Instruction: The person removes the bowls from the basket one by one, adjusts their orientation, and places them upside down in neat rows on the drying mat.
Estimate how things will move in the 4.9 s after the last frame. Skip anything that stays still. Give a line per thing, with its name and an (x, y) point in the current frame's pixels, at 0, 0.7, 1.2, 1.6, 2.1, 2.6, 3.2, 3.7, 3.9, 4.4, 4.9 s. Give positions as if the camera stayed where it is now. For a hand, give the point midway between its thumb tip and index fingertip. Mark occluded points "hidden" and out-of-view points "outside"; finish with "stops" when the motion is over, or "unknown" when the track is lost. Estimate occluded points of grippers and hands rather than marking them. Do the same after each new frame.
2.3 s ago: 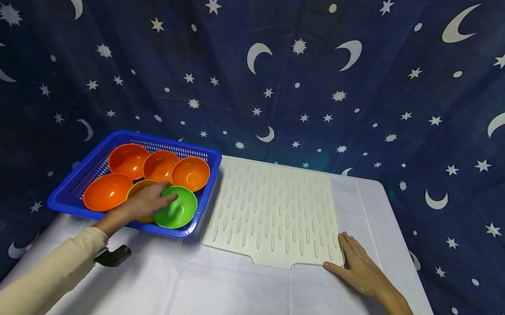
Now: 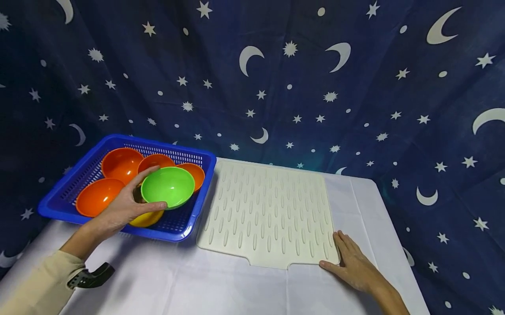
green plastic bowl: (168, 188) (183, 178) (198, 179) (211, 186) (223, 188) (238, 196) (245, 201) (248, 203) (251, 202) (260, 202) (269, 201)
left hand: (161, 183) (174, 174) (191, 177) (203, 185) (216, 186) (234, 194) (241, 200) (245, 201) (248, 200) (258, 200) (266, 198)
right hand: (331, 249) (331, 249) (329, 248) (329, 249) (329, 248) (330, 248) (329, 249) (329, 249) (329, 248) (329, 249) (330, 235)

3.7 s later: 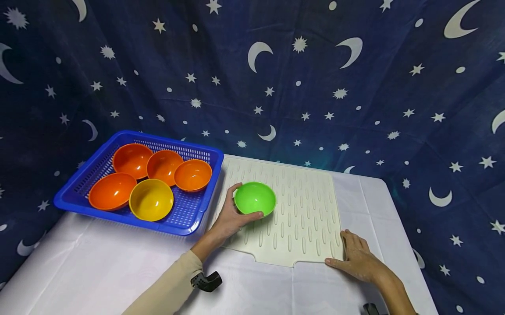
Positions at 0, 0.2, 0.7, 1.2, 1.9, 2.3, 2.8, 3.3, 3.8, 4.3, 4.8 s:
green plastic bowl: (255, 200) (258, 199) (267, 200) (276, 199) (296, 197) (304, 192) (309, 186) (314, 176) (320, 169) (318, 174) (319, 181)
left hand: (252, 198) (254, 197) (265, 197) (273, 195) (293, 198) (297, 190) (299, 185) (304, 179) (309, 178) (310, 183) (314, 192)
right hand: (336, 248) (336, 248) (336, 248) (337, 234) (318, 197) (325, 192) (332, 184) (334, 179) (337, 181) (336, 185) (337, 192)

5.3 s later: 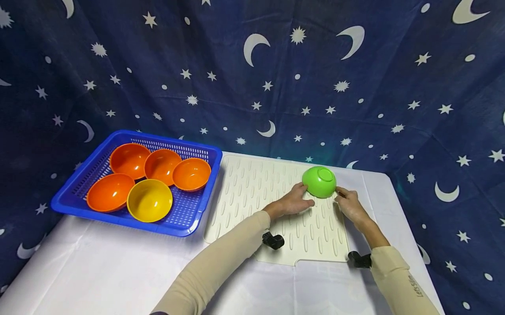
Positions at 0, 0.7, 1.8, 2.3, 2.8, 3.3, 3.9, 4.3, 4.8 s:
left hand: (315, 192) (314, 193) (301, 204) (255, 213) (200, 200) (157, 188) (150, 203) stops
right hand: (339, 193) (339, 192) (332, 223) (338, 241) stops

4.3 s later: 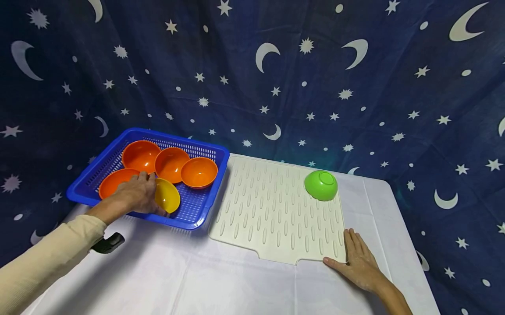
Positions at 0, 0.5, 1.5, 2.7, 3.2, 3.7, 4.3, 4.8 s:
yellow plastic bowl: (161, 196) (162, 194) (169, 184) (208, 188) (259, 209) (275, 213) (281, 201) (286, 182)
left hand: (160, 197) (159, 198) (165, 185) (206, 189) (258, 208) (273, 212) (273, 194) (276, 179)
right hand: (340, 245) (340, 245) (339, 245) (338, 244) (314, 231) (295, 219) (301, 203) (305, 184)

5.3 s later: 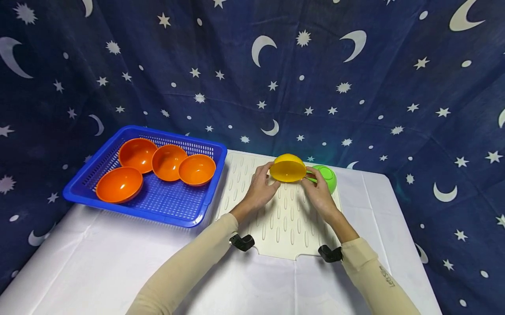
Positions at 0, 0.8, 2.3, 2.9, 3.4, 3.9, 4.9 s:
left hand: (278, 172) (280, 182) (282, 197) (280, 219) (272, 223) (250, 228) (188, 199)
right hand: (306, 173) (298, 187) (294, 196) (305, 218) (330, 232) (338, 239) (344, 243)

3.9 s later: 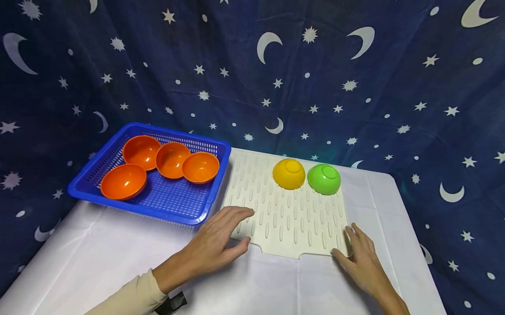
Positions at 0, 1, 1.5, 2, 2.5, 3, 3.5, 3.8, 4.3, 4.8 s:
orange plastic bowl: (124, 182) (124, 182) (126, 182) (127, 182) (133, 178) (145, 174) (157, 177) (170, 176) (211, 193) (253, 220)
left hand: (254, 227) (192, 197) unknown

